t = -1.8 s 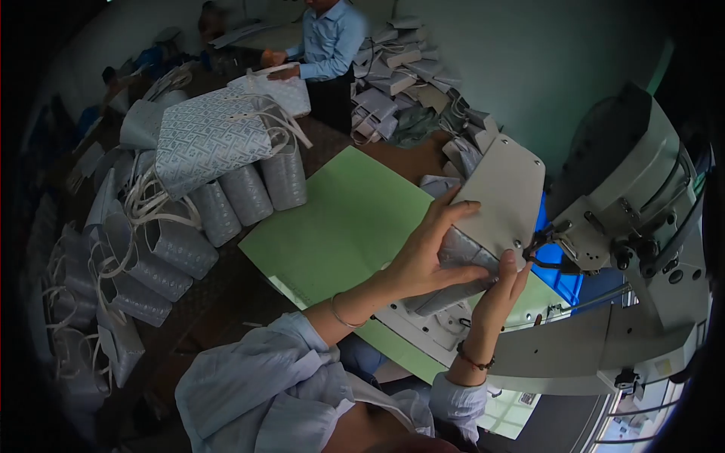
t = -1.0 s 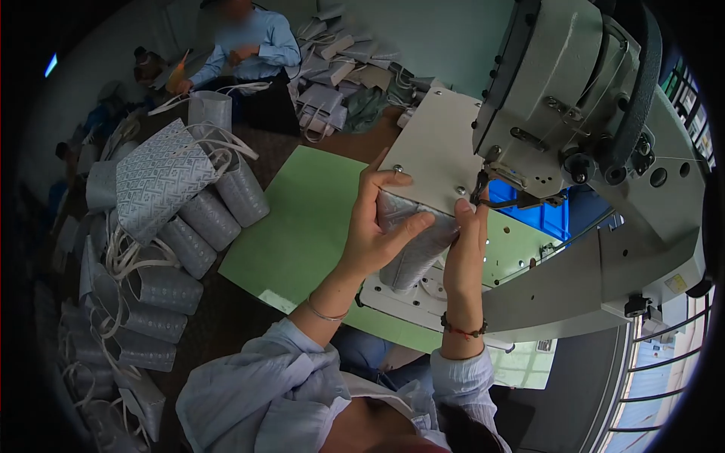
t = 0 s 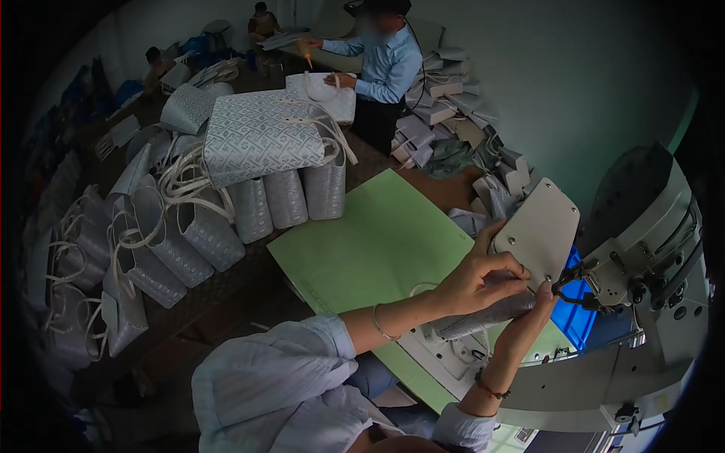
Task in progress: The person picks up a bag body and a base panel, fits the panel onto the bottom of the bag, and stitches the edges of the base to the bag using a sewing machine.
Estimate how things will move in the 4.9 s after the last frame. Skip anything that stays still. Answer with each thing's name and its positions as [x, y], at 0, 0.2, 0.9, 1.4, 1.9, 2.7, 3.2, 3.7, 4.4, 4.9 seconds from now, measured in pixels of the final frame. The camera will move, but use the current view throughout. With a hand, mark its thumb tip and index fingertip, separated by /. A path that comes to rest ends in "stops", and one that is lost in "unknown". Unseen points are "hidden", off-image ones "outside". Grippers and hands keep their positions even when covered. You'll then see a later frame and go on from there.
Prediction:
gray patterned handbag with beige studded base panel: [528, 249] [529, 247] [519, 266] [527, 261] [525, 259] [526, 258] [522, 259] [522, 254] [509, 257] [492, 272]
left hand: [519, 290]/[519, 282] [518, 293]/[519, 280] [510, 291]/[557, 280] [516, 291]/[551, 279] [507, 294]/[548, 280] [511, 295]/[555, 279] [513, 296]/[555, 274] [516, 307]/[548, 269] [516, 320]/[533, 264] [486, 327]/[537, 264]
right hand: [549, 287]/[548, 268] [545, 283]/[547, 276] [532, 280]/[552, 269] [534, 278]/[551, 266] [532, 277]/[547, 266] [534, 276]/[549, 266] [533, 274]/[541, 264] [534, 280]/[533, 265] [534, 291]/[535, 263] [538, 296]/[534, 272]

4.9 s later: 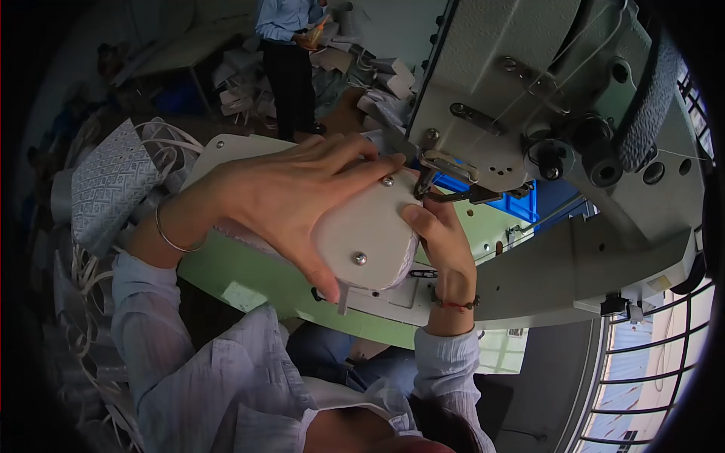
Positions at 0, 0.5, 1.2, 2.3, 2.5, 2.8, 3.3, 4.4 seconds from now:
gray patterned handbag with beige studded base panel: [317, 210] [311, 205] [311, 179] [291, 216] [292, 236] [303, 280] [322, 302] [327, 276]
left hand: [332, 283]/[378, 171] [294, 251]/[382, 205] [307, 220]/[386, 177] [337, 245]/[373, 148] [338, 245]/[361, 147] [348, 265]/[358, 161] [361, 261]/[346, 158] [329, 196]/[353, 156]
right hand: [401, 210]/[394, 179] [375, 268]/[421, 193] [393, 224]/[422, 169] [382, 199]/[388, 166] [385, 205]/[390, 172] [393, 217]/[416, 170] [419, 241]/[429, 196] [463, 450]/[497, 336]

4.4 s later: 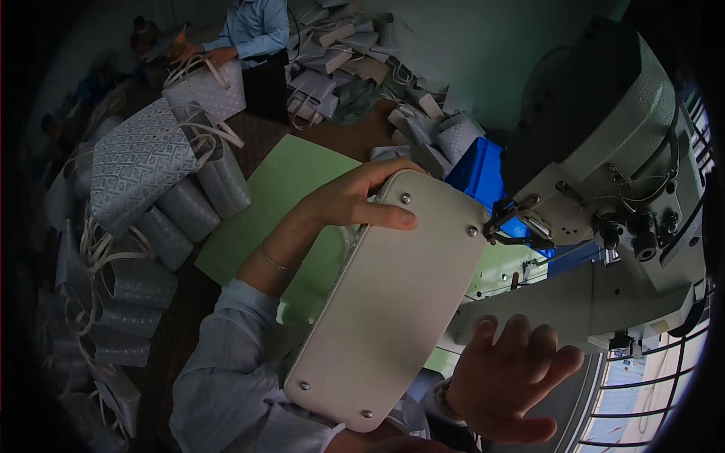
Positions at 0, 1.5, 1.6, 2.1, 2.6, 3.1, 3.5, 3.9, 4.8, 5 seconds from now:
gray patterned handbag with beige studded base panel: [387, 297] [382, 310] [382, 310] [387, 330] [395, 328] [401, 312] [407, 292] [416, 270] [426, 237] [430, 228]
left hand: [410, 224]/[429, 187] [145, 439]/outside [235, 448]/[241, 385] outside/[330, 356] outside/[316, 365] [350, 442]/[323, 362] [372, 423]/[335, 354] [373, 393]/[342, 325] [390, 348]/[366, 263] [396, 337]/[372, 249]
right hand: [530, 444]/[571, 356] [463, 301]/[495, 265] [467, 289]/[501, 251] [477, 294]/[490, 238] [507, 322]/[494, 246] [484, 296]/[487, 237] [485, 294]/[488, 238] [506, 318]/[497, 239] [466, 299]/[492, 240] [447, 310]/[494, 242]

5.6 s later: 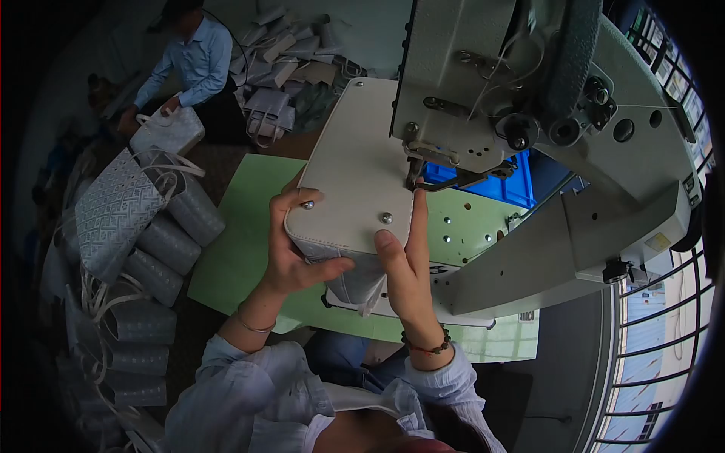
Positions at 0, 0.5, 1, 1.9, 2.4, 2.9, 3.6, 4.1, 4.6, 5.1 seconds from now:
gray patterned handbag with beige studded base panel: [358, 179] [362, 162] [362, 158] [357, 171] [360, 173] [353, 175] [328, 193] [316, 212] [309, 210] [310, 210]
left hand: [348, 269]/[311, 195] [356, 238]/[322, 169] [359, 221]/[328, 156] [347, 214]/[386, 148] [343, 214]/[402, 160] [353, 222]/[402, 162] [365, 263]/[394, 163] [320, 273]/[383, 178] [320, 262]/[389, 233] [330, 262]/[390, 225]
right hand: [373, 239]/[417, 183] [367, 213]/[412, 163] [372, 191]/[396, 160] [362, 186]/[399, 160] [362, 184]/[394, 162] [366, 185]/[388, 161] [384, 203]/[373, 172] [393, 230]/[401, 187] [363, 297]/[362, 259] [377, 285]/[373, 251]

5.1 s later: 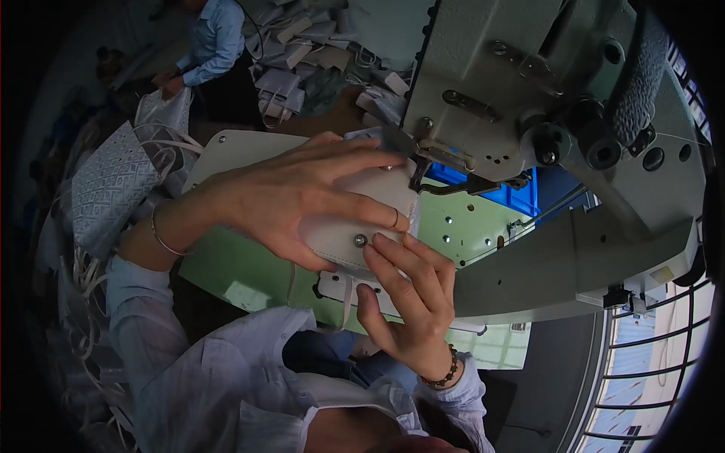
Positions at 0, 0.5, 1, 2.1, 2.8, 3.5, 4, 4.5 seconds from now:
gray patterned handbag with beige studded base panel: [306, 202] [310, 190] [310, 188] [306, 186] [309, 186] [313, 178] [308, 180] [307, 182]
left hand: [322, 259]/[390, 227] [334, 249]/[404, 214] [335, 251]/[397, 218] [333, 251]/[394, 214] [335, 248]/[396, 210] [328, 242]/[384, 205] [332, 231]/[389, 198] [334, 231]/[389, 194]
right hand: [370, 290]/[369, 254] [376, 276]/[375, 243] [387, 275]/[387, 249] [389, 269]/[389, 246] [446, 247]/[446, 223] [466, 247]/[461, 218] [479, 270]/[474, 245] [647, 309]/[647, 279]

